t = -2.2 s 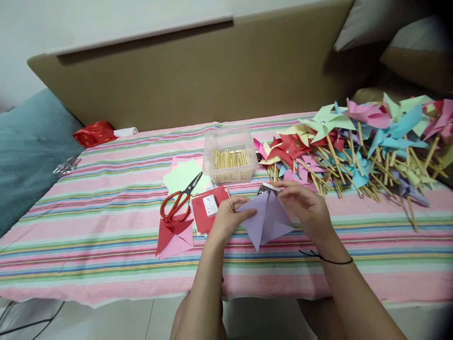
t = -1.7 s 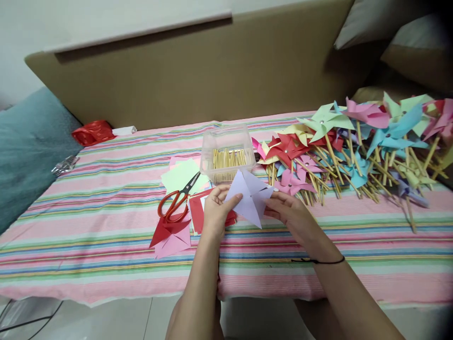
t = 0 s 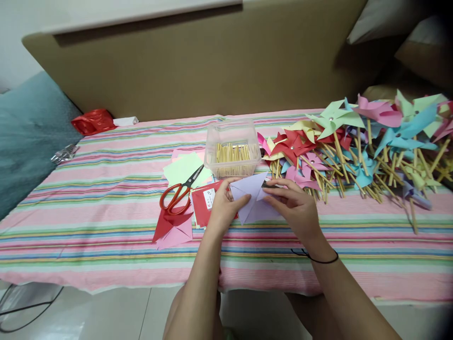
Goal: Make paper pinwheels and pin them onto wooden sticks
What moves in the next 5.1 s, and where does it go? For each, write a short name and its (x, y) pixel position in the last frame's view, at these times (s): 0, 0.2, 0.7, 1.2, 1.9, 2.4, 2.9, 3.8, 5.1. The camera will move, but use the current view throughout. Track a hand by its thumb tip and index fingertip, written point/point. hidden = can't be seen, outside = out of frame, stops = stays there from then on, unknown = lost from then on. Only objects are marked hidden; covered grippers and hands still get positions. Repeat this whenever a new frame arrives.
left hand: (255, 195)/(243, 181) (257, 195)/(244, 181) (262, 196)/(242, 181) (258, 198)/(241, 182) (258, 196)/(240, 182) (251, 192)/(245, 184) (236, 178)/(247, 182) (253, 193)/(239, 178) (257, 197)/(244, 189)
right hand: (266, 196)/(263, 190) (265, 197)/(264, 191) (264, 194)/(265, 190) (260, 194)/(271, 183) (259, 194)/(270, 181) (259, 196)/(270, 182) (255, 198)/(265, 184) stops

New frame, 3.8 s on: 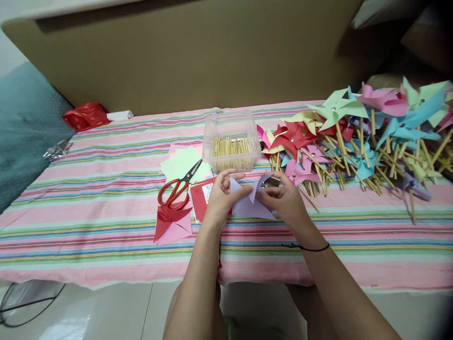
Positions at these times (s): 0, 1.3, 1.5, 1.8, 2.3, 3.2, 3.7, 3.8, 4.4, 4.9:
purple pinwheel paper: (252, 197) (253, 196) (253, 197) (253, 197) (254, 197) (261, 192) stops
small metal stapler: (272, 182) (272, 181) (273, 182) (272, 183) (273, 183) (281, 180) stops
left hand: (253, 187)/(238, 172) (256, 191)/(243, 183) (256, 190)/(242, 182) (256, 191)/(242, 183) (257, 192)/(241, 179) (260, 190)/(253, 192) (259, 190)/(257, 193) (261, 191)/(256, 195) (261, 194)/(245, 188) (263, 194)/(239, 176)
right hand: (256, 192)/(264, 176) (255, 194)/(265, 177) (256, 194)/(266, 176) (255, 197)/(264, 177) (255, 195)/(267, 179) (266, 189)/(273, 175) (263, 190)/(273, 176) stops

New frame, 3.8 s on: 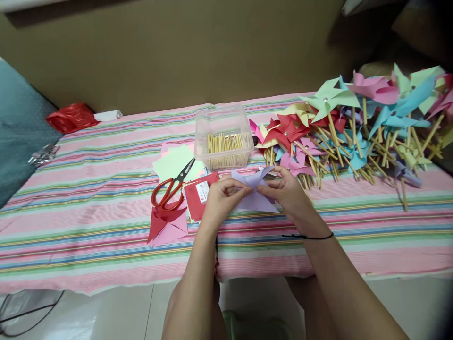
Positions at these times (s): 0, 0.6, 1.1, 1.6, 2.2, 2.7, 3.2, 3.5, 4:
purple pinwheel paper: (253, 190) (253, 191) (253, 190) (251, 191) (250, 190) (236, 177) (239, 178) (246, 179) (247, 178)
left hand: (254, 188)/(249, 192) (255, 191)/(238, 185) (256, 190)/(232, 173) (256, 191)/(232, 174) (254, 190)/(236, 177) (234, 175)/(218, 174) (242, 178)/(222, 176) (248, 180)/(226, 178) (249, 180)/(226, 178)
right hand: (256, 187)/(266, 171) (253, 189)/(265, 173) (254, 189)/(266, 171) (252, 189)/(265, 171) (251, 189)/(264, 171) (260, 180)/(255, 176) (248, 182)/(247, 181) (251, 182)/(251, 181) (252, 182)/(253, 182)

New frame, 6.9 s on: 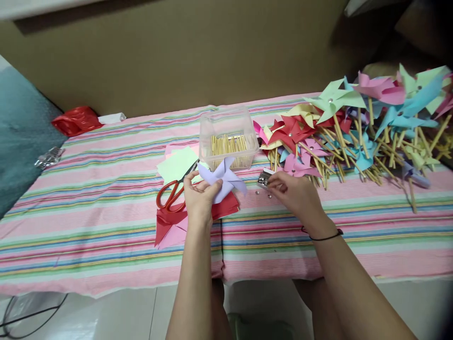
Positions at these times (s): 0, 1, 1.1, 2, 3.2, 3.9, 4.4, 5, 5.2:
purple pinwheel paper: (222, 179) (234, 182) (233, 182) (234, 182) (239, 184) (247, 185) stops
silver thumbtack: (270, 196) (260, 186) (260, 186) (265, 189) (263, 186) (254, 189) (253, 189) hidden hidden
left hand: (223, 179)/(199, 173) (234, 181)/(213, 174) (235, 181)/(212, 174) (237, 181)/(214, 174) (240, 185)/(219, 174) (251, 187)/(227, 173) (253, 187)/(229, 173) stops
right hand: (274, 187)/(269, 184) (263, 189)/(269, 175) (264, 188)/(267, 175) (268, 185)/(269, 184) (265, 185)/(265, 182) (254, 189)/(255, 188) (254, 189)/(255, 189) (254, 189)/(257, 189) (254, 188)/(260, 189)

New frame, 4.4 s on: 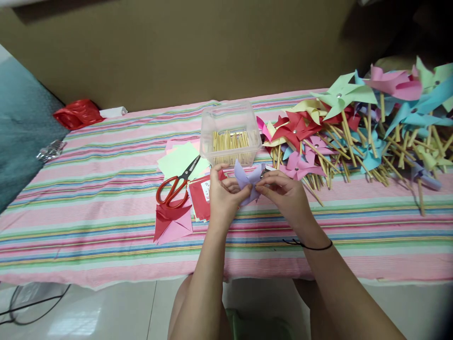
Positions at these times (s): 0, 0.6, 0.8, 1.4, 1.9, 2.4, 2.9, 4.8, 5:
purple pinwheel paper: (248, 183) (250, 183) (250, 183) (253, 185) (254, 186) (256, 185) (257, 184) (198, 191) (197, 192)
small metal stapler: (268, 172) (272, 171) (273, 171) (277, 175) (271, 174) (276, 176) (276, 175) (270, 179) (270, 179)
left hand: (254, 184)/(230, 169) (256, 185)/(233, 171) (255, 185)/(232, 171) (255, 186)/(232, 171) (255, 188)/(234, 172) (259, 187)/(236, 172) (262, 189)/(238, 169) (194, 192)/(190, 173) (197, 190)/(189, 170)
right hand: (256, 187)/(257, 187) (256, 187)/(259, 187) (255, 186)/(262, 186) (256, 187)/(275, 163) (256, 187)/(274, 163) (258, 185)/(276, 159) (258, 186)/(273, 167) (214, 132)/(218, 134) (221, 136)/(218, 141)

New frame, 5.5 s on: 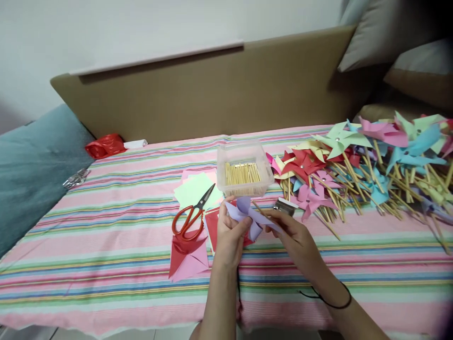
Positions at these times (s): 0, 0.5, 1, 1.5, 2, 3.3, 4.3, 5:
purple pinwheel paper: (249, 217) (252, 227) (255, 227) (256, 223) (256, 227) (259, 232) (233, 207) (240, 193)
wooden stick: (269, 217) (267, 224) (267, 224) (270, 223) (268, 222) (265, 227) (257, 228) (257, 220)
left hand: (254, 216)/(235, 198) (255, 220)/(237, 198) (259, 222)/(237, 198) (260, 222)/(241, 200) (257, 220)/(239, 199) (259, 228)/(233, 195) (238, 207)/(214, 201) (212, 204)/(242, 194)
right hand: (269, 221)/(261, 216) (279, 228)/(271, 229) (281, 229)/(271, 232) (283, 230)/(275, 228) (282, 231)/(273, 227) (285, 236)/(269, 235) (265, 239)/(264, 243) (264, 233)/(263, 238)

